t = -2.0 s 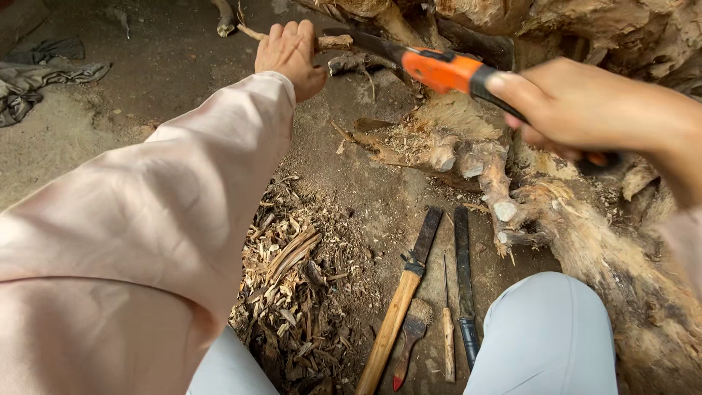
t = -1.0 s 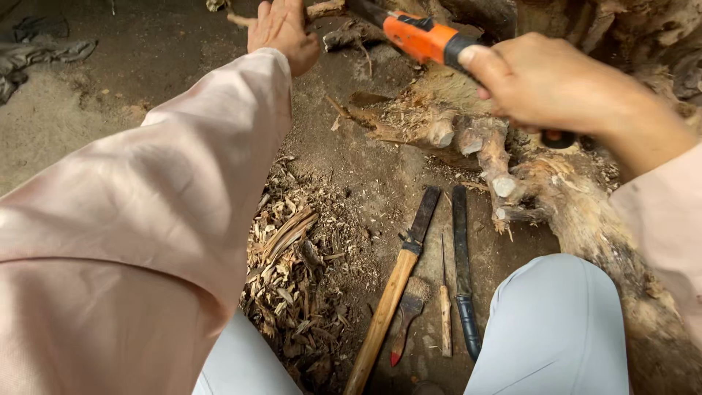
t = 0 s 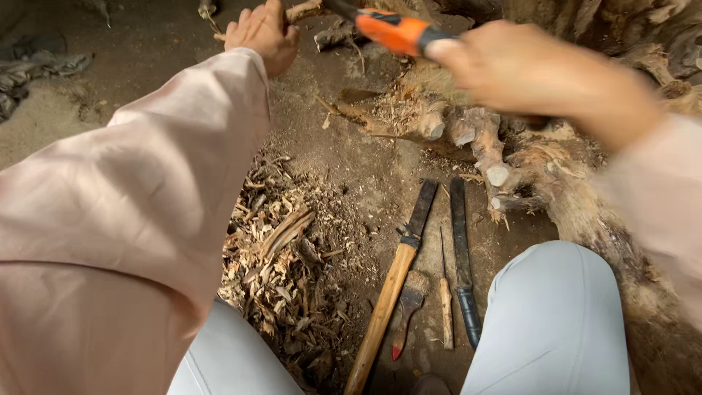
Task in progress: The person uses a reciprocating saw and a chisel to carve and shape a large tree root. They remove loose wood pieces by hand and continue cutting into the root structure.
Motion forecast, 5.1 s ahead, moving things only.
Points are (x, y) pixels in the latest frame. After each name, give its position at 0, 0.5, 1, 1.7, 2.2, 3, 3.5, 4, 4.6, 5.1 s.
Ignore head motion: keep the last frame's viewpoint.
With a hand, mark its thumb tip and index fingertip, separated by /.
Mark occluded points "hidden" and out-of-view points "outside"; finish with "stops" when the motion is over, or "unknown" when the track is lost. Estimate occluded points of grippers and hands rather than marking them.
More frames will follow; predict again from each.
orange and black pruning saw: (395, 32) (404, 26) (411, 23) (390, 88) (429, 45) (416, 56) (509, 223) (509, 209) (535, 194) (514, 215)
thin crooked root branch: (269, 22) (269, 19) (274, 21) (302, 118) hidden hidden hidden hidden hidden hidden
left hand: (301, 23)/(288, 12) (304, 23)/(290, 18) (308, 21)/(294, 12) (323, 81)/(321, 104) (277, 83)/(290, 86) (250, 62)/(265, 78) (427, 18)/(408, 12) (429, 13)/(409, 6) outside unknown
right hand: (438, 54)/(470, 94) (438, 42)/(473, 83) (433, 38)/(474, 78) (398, 84)/(442, 106) (475, 82)/(507, 93) (443, 77)/(469, 100) (549, 263)/(539, 306) (545, 256)/(532, 296) (574, 250)/(546, 285) (546, 269)/(524, 300)

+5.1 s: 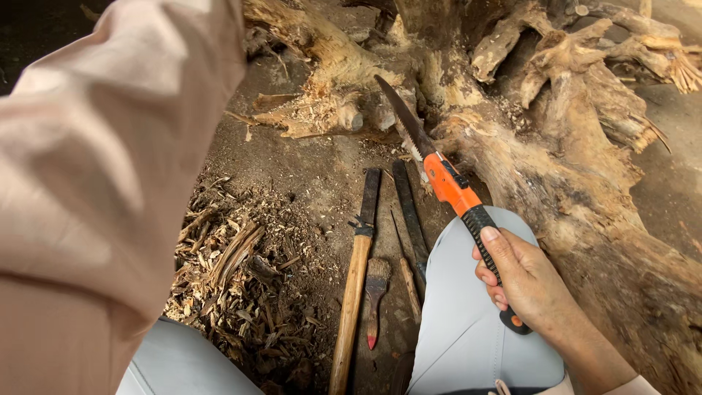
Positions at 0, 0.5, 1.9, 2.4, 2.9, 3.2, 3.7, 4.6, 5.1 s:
orange and black pruning saw: (449, 184) (424, 217) (354, 257) (374, 339) (496, 331) (578, 385) outside outside outside
right hand: (485, 228)/(475, 260) (440, 263)/(433, 282) (333, 312)/(321, 322) (371, 392)/outside outside outside outside outside outside

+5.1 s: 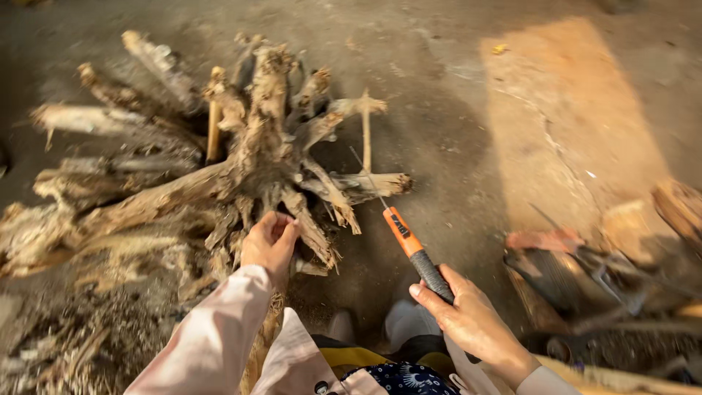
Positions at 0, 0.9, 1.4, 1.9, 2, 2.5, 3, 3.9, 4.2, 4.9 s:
orange and black pruning saw: (401, 232) (342, 143) (338, 160) (339, 161) (336, 167) (301, 174) (303, 162) (252, 142) (289, 160) (243, 143)
left hand: (296, 223)/(293, 229) (261, 123)/(239, 121) unknown
right hand: (413, 290)/(426, 295) (371, 176)/(386, 177) (360, 193)/(373, 200) (363, 195)/(375, 193) (363, 195)/(375, 189) (333, 185)/(339, 179) (326, 176)/(332, 171) (266, 153)/(279, 150) (301, 169)/(310, 164) (264, 154)/(277, 156)

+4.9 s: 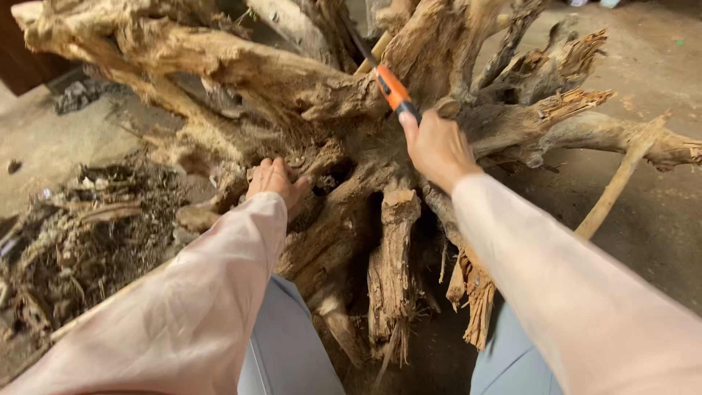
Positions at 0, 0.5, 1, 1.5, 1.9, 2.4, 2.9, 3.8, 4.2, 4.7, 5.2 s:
orange and black pruning saw: (392, 88) (397, 96) (403, 98) (412, 109) (414, 111) (406, 99) (409, 98) (406, 91) (411, 96) (404, 87) (404, 86)
left hand: (308, 180)/(287, 175) (300, 174)/(285, 178) (293, 171)/(284, 173) (292, 171)/(285, 172) (293, 172)/(284, 173) (293, 174)/(287, 176) (293, 166)/(287, 170) stops
right hand: (407, 118)/(423, 141) (416, 132)/(432, 152) (425, 139)/(444, 156) (433, 150)/(453, 165) (435, 153)/(456, 168) (429, 139)/(448, 155) (432, 139)/(451, 156) (429, 129)/(449, 146) (435, 139)/(456, 155) (426, 125)/(446, 143) (427, 124)/(445, 144)

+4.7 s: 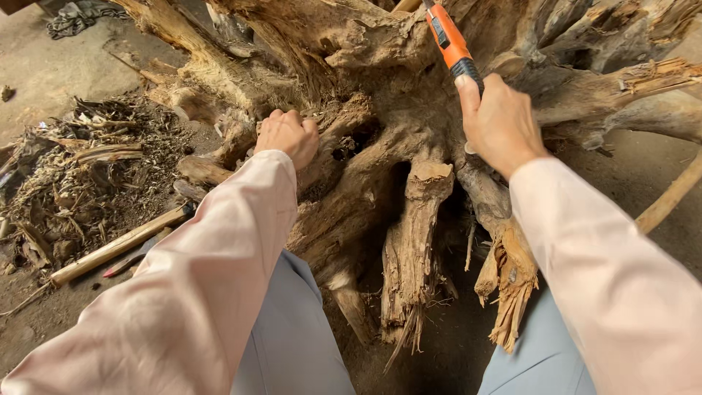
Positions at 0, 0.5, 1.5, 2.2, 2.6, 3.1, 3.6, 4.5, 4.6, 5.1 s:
orange and black pruning saw: (448, 36) (448, 35) (457, 50) (498, 126) (482, 96) (486, 105) (477, 94) (480, 88) (498, 137) (492, 125)
right hand: (468, 86)/(486, 111) (469, 85)/(484, 112) (483, 103)/(500, 120) (513, 167)/(532, 180) (497, 140)/(514, 158) (498, 145)/(515, 164) (495, 140)/(512, 163) (495, 132)/(512, 154) (510, 175)/(528, 194) (504, 162)/(523, 180)

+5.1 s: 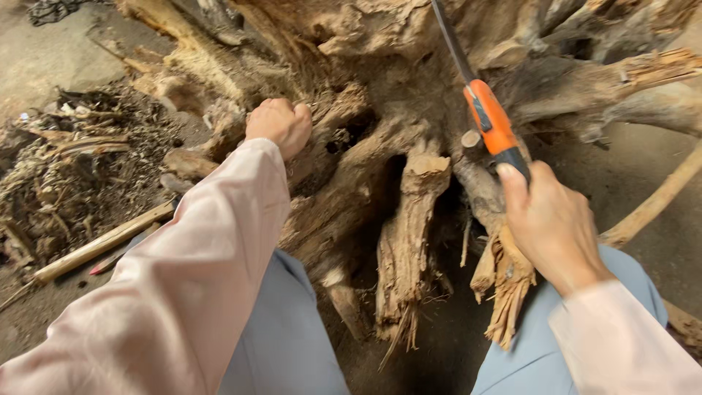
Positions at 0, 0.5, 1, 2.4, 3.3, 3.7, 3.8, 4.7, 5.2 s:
orange and black pruning saw: (489, 116) (496, 119) (494, 107) (451, 29) (461, 38) (496, 104) (467, 46) (490, 102) (443, 126)
left hand: (303, 106)/(293, 125) (305, 102)/(292, 113) (302, 110)/(290, 119) (299, 109)/(291, 115) (305, 103)/(295, 114) (309, 106)/(297, 117) (308, 106)/(297, 116) (308, 108)/(292, 117) (232, 72)/(228, 68)
right hand: (501, 155)/(519, 173) (513, 172)/(533, 187) (510, 155)/(529, 168) (470, 76)/(490, 102) (480, 90)/(497, 114) (509, 147)/(531, 170) (481, 95)/(504, 122) (495, 133)/(515, 160) (451, 166)/(471, 182)

